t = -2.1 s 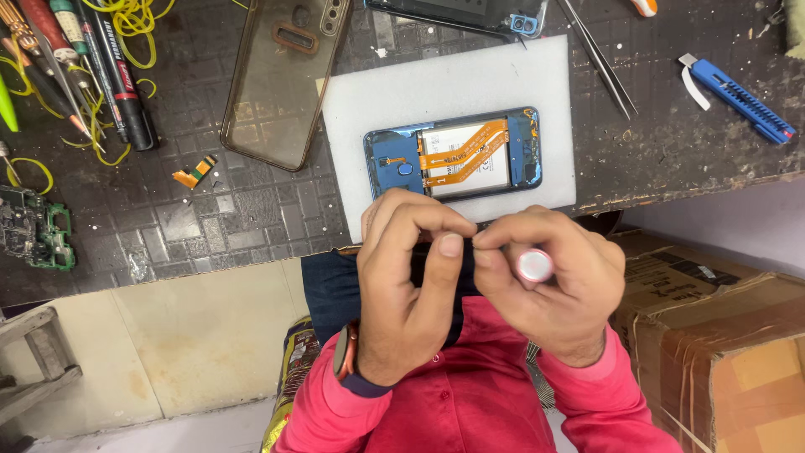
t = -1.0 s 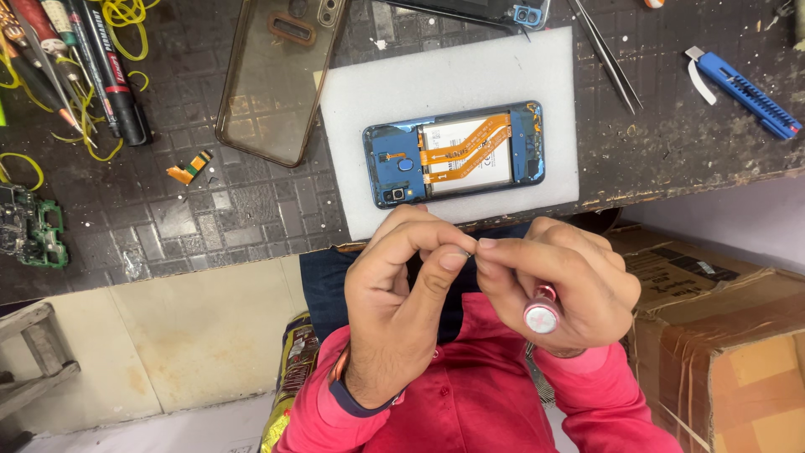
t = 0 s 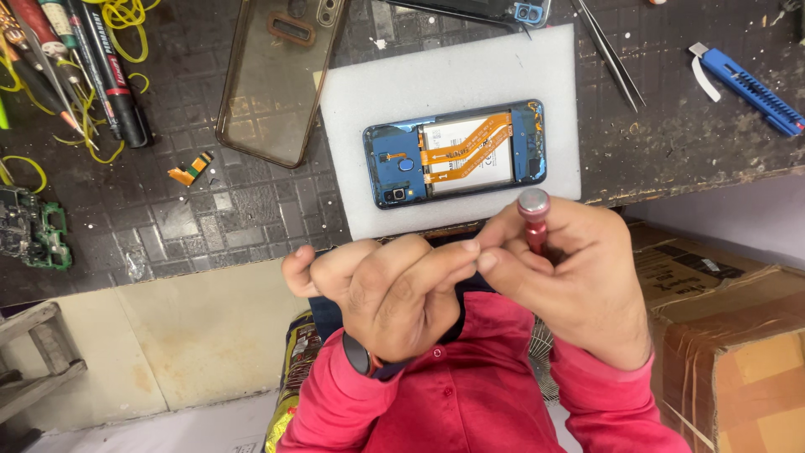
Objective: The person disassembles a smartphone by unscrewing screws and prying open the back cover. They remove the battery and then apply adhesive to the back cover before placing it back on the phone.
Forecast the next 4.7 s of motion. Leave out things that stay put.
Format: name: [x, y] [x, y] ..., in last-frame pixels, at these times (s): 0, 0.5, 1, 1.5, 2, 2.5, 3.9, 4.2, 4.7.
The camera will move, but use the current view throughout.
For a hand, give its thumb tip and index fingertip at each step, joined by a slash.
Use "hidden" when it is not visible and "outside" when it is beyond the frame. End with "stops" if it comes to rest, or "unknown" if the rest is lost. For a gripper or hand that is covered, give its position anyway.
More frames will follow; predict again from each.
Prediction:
red precision screwdriver: [536, 226] [531, 168] [656, 77] [602, 200] [569, 202] [566, 217] [663, 153] [654, 162] [628, 174]
left hand: [459, 248]/[466, 246] [467, 194]/[457, 200] [334, 170]/[367, 189] [384, 169]/[417, 178] [403, 176]/[439, 180] [403, 181]/[443, 188] [438, 183]/[420, 154] [486, 196]/[438, 97] [476, 194]/[438, 102]
right hand: [484, 256]/[484, 246] [484, 212]/[479, 205] [624, 94]/[608, 134] [545, 200]/[595, 173] [487, 194]/[703, 195] [479, 191]/[679, 206] [605, 153]/[801, 145] [593, 169]/[778, 166] [573, 173]/[731, 160]

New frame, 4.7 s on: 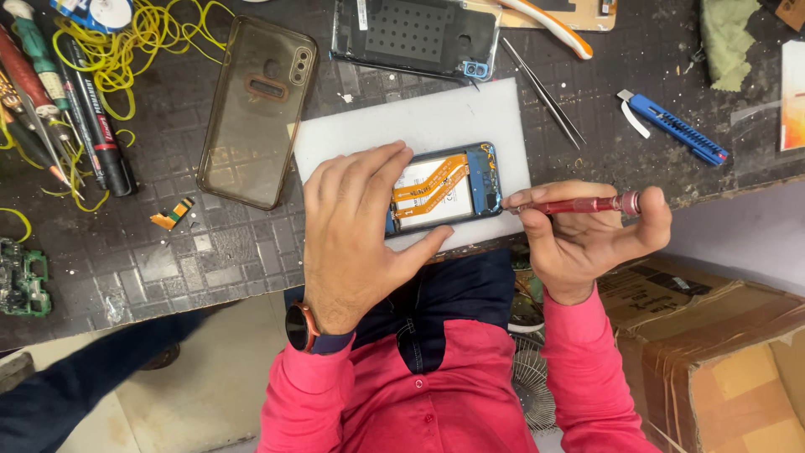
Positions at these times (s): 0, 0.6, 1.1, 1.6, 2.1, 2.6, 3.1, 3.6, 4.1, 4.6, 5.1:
blue smartphone with exposed battery: [416, 191] [421, 186] [425, 180] [425, 180] [430, 174] stops
red precision screwdriver: [572, 205] [590, 183] [594, 178] [591, 183] [592, 205] [587, 211] [585, 183] [588, 187] [588, 189] [586, 185] [601, 182]
left hand: [444, 229]/[404, 151] [446, 228]/[407, 153] [443, 227]/[415, 177] [503, 218]/[492, 197] [482, 206]/[479, 192] [484, 206]/[478, 193] [479, 205]/[477, 194] [481, 208]/[481, 194] [482, 207]/[482, 193] [482, 207]/[479, 196] [490, 211]/[478, 205]
right hand: [527, 205]/[650, 192] [551, 188]/[674, 167] [556, 181]/[679, 161] [551, 187]/[681, 160] [554, 201]/[675, 191] [547, 203]/[661, 202] [548, 186]/[644, 157] [549, 191]/[651, 165] [550, 192]/[646, 161] [547, 189]/[639, 157] [569, 184]/[667, 156]

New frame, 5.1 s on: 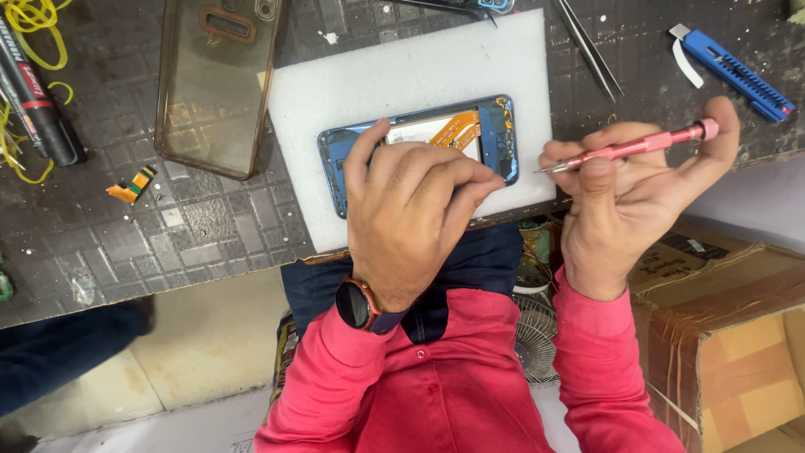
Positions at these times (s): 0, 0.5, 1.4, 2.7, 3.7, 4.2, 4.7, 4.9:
blue smartphone with exposed battery: [418, 138] [416, 141] [414, 142] hidden [408, 146] [401, 148] stops
red precision screwdriver: [626, 148] [602, 157] [595, 159] [602, 147] [602, 194] [568, 210] [584, 195] [573, 197]
right hand: [588, 151]/[711, 117] [538, 169]/[709, 144] [528, 170]/[692, 139] [551, 158]/[687, 105] [542, 183]/[694, 197] [514, 189]/[610, 210] [553, 191]/[601, 159] [555, 213]/[576, 179]

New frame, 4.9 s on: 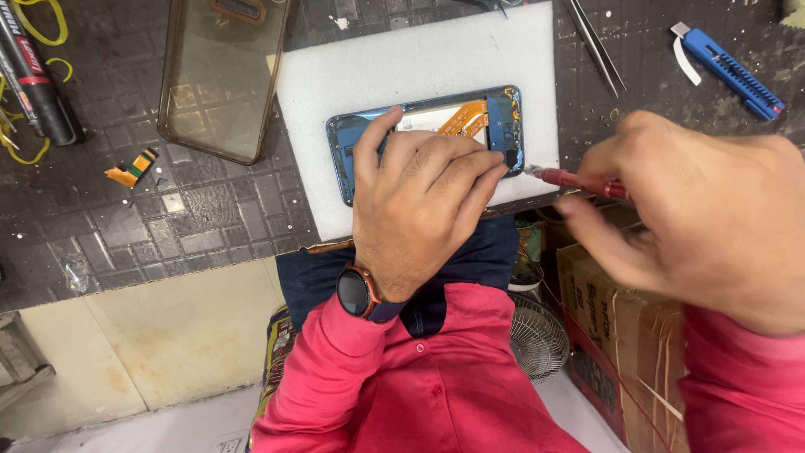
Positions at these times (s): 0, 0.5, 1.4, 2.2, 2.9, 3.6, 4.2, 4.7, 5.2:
red precision screwdriver: [589, 184] [591, 168] [591, 173] [591, 170] [597, 178] [594, 180] [668, 115] outside [640, 23]
left hand: [496, 169]/[493, 155] [498, 168]/[494, 155] [496, 167]/[494, 153] [498, 168]/[496, 155] [497, 167]/[494, 153] [497, 171]/[494, 156] [495, 172]/[493, 158] [493, 172]/[489, 161] [446, 226]/[437, 213]
right hand: [570, 200]/[593, 165] [566, 194]/[619, 155] [581, 203]/[636, 174] [579, 193]/[622, 164] [582, 191]/[625, 163] [575, 191]/[622, 166] [679, 105]/[695, 101] [697, 43]/[720, 32] [537, 131]/[566, 74]

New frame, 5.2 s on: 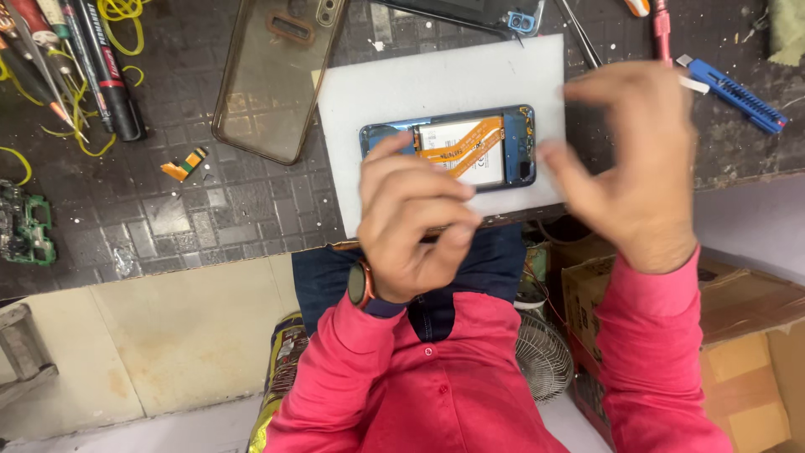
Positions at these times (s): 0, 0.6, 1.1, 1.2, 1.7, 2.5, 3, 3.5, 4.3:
blue smartphone with exposed battery: [449, 151] [445, 163] [443, 136] [441, 135] [430, 98] [432, 103] [434, 102] [457, 82] [428, 122]
left hand: [475, 228]/[465, 217] [344, 273]/[360, 241] [331, 250]/[315, 223] [336, 243]/[318, 217] [336, 232]/[321, 203] [339, 232]/[324, 203] [338, 232]/[326, 199] [364, 193]/[312, 157] [401, 167]/[373, 120]
right hand: [553, 150]/[581, 101] [471, 204]/[465, 123] [476, 150]/[469, 119] [477, 136]/[463, 124] [484, 89]/[461, 87] [486, 96]/[466, 91] [482, 96]/[465, 85] [497, 89]/[518, 31] [504, 143]/[500, 72]

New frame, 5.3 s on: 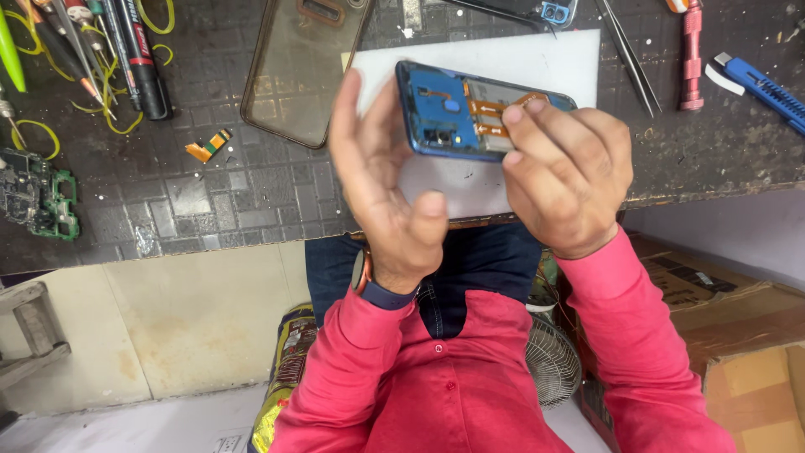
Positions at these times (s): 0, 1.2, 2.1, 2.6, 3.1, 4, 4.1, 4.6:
blue smartphone with exposed battery: [485, 120] [426, 142] [424, 148] [425, 154] [427, 149] [392, 126] [394, 123] [395, 111]
metal tweezers: [629, 55] [629, 55] [629, 55] [629, 55] [629, 55] [646, 28] [666, 23] [782, 83]
left hand: [436, 192]/[361, 95] [374, 142]/[360, 111] [427, 162]/[386, 120] [445, 168]/[412, 135] [441, 163]/[401, 122] [383, 128]/[348, 83] [384, 126]/[349, 82] [383, 106]/[399, 75]
right hand: [516, 132]/[516, 154] [487, 240]/[519, 140] [505, 207]/[530, 170] [525, 173]/[540, 161] [526, 177]/[544, 169] [665, 74]/[676, 67] [677, 74]/[688, 66] [725, 79]/[733, 80]

